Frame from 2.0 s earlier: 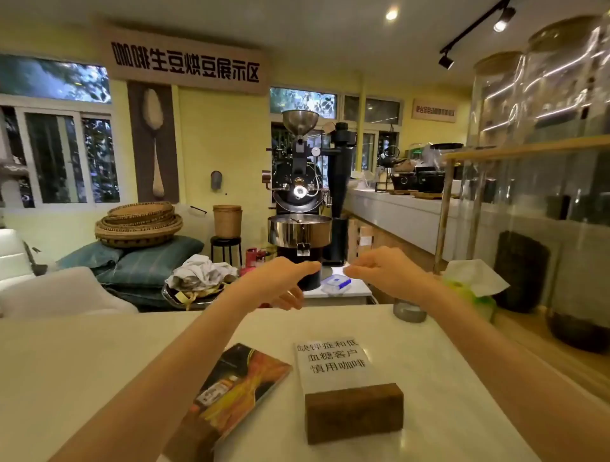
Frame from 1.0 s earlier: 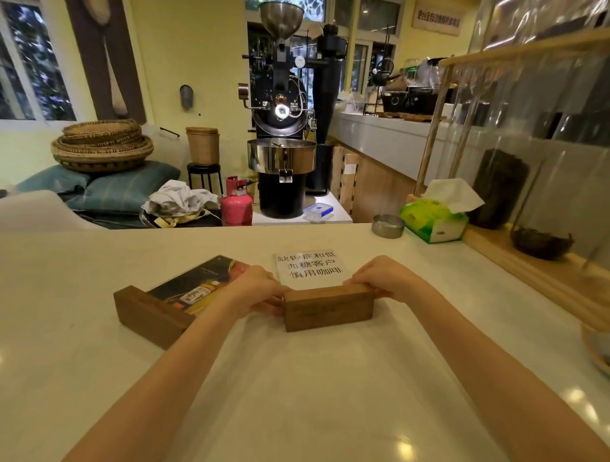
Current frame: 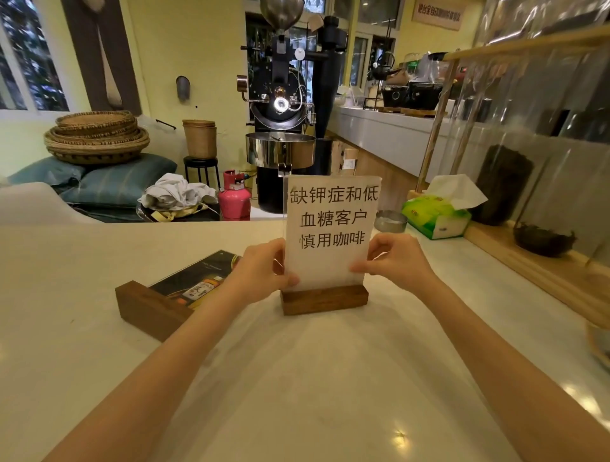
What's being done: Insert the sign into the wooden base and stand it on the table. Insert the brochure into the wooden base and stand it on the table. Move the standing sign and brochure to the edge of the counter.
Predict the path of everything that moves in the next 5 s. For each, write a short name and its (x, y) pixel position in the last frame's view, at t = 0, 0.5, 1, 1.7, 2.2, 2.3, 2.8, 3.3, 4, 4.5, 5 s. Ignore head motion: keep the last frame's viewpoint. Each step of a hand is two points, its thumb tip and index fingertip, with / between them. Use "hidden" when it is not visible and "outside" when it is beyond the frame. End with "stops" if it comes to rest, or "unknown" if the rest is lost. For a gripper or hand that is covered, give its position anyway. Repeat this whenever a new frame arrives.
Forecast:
white text sign with wooden base: (329, 245) (330, 249) (331, 247) (331, 247) (331, 247) (331, 247) (331, 247) (331, 247) (334, 246) (333, 247) (379, 244)
black and orange brochure with wooden base: (188, 293) (188, 293) (188, 293) (194, 294) (198, 259) (201, 254) (202, 256) (205, 259) (213, 259) (228, 254) (287, 235)
left hand: (299, 277)/(297, 248) (296, 277)/(294, 260) (191, 256)/(194, 257) (176, 282)/(172, 282) (181, 266)/(177, 257) (184, 266)/(178, 256) (191, 274)/(183, 258) (200, 261)/(195, 238) (215, 293)/(182, 233) (228, 291)/(195, 230) (284, 269)/(262, 219)
right hand: (349, 269)/(360, 257) (349, 273)/(360, 268) (228, 294)/(233, 306) (208, 310)/(212, 306) (222, 282)/(235, 269) (230, 280)/(239, 265) (239, 288)/(244, 268) (255, 302)/(259, 276) (352, 274)/(364, 247) (351, 276)/(348, 241) (395, 273)/(393, 240)

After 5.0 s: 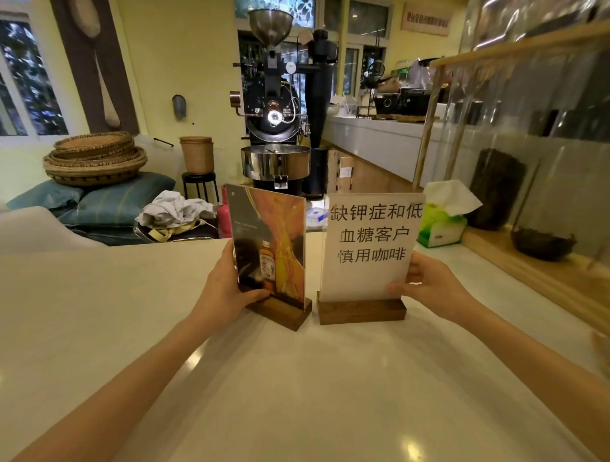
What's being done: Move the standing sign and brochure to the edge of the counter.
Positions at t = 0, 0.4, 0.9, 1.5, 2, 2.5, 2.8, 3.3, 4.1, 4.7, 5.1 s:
white text sign with wooden base: (370, 258) (437, 255) (507, 253) (565, 259) (583, 262) (583, 262) (583, 262) (583, 262) (583, 262) (582, 260) (576, 267)
black and orange brochure with wooden base: (270, 255) (345, 235) (414, 225) (468, 223) (491, 224) (493, 224) (495, 217) (502, 216) (505, 213) (506, 215) (510, 215)
left hand: (272, 288)/(248, 238) (343, 268)/(324, 224) (407, 257)/(391, 210) (455, 253)/(437, 207) (478, 252)/(464, 211) (478, 258)/(464, 253) (484, 265)/(474, 259) (492, 262)/(480, 255) (496, 261)/(482, 251) (505, 260)/(494, 262) (514, 341)/(522, 325)
right hand: (387, 287)/(384, 253) (456, 282)/(454, 253) (525, 285)/(527, 260) (581, 292)/(588, 267) (601, 293)/outside outside (529, 178)/(536, 181) (532, 180)/(532, 189) (540, 174)/(534, 187) (564, 184)/(567, 184) (600, 202)/(593, 199)

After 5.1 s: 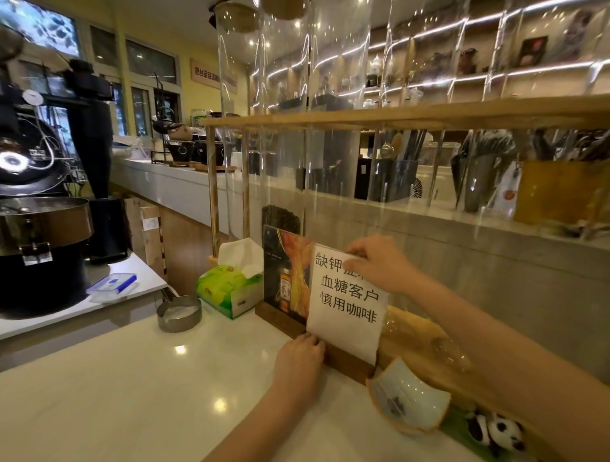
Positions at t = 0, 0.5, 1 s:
left hand: (320, 406)/(323, 385) (313, 347)/(313, 335) (318, 341)/(319, 334)

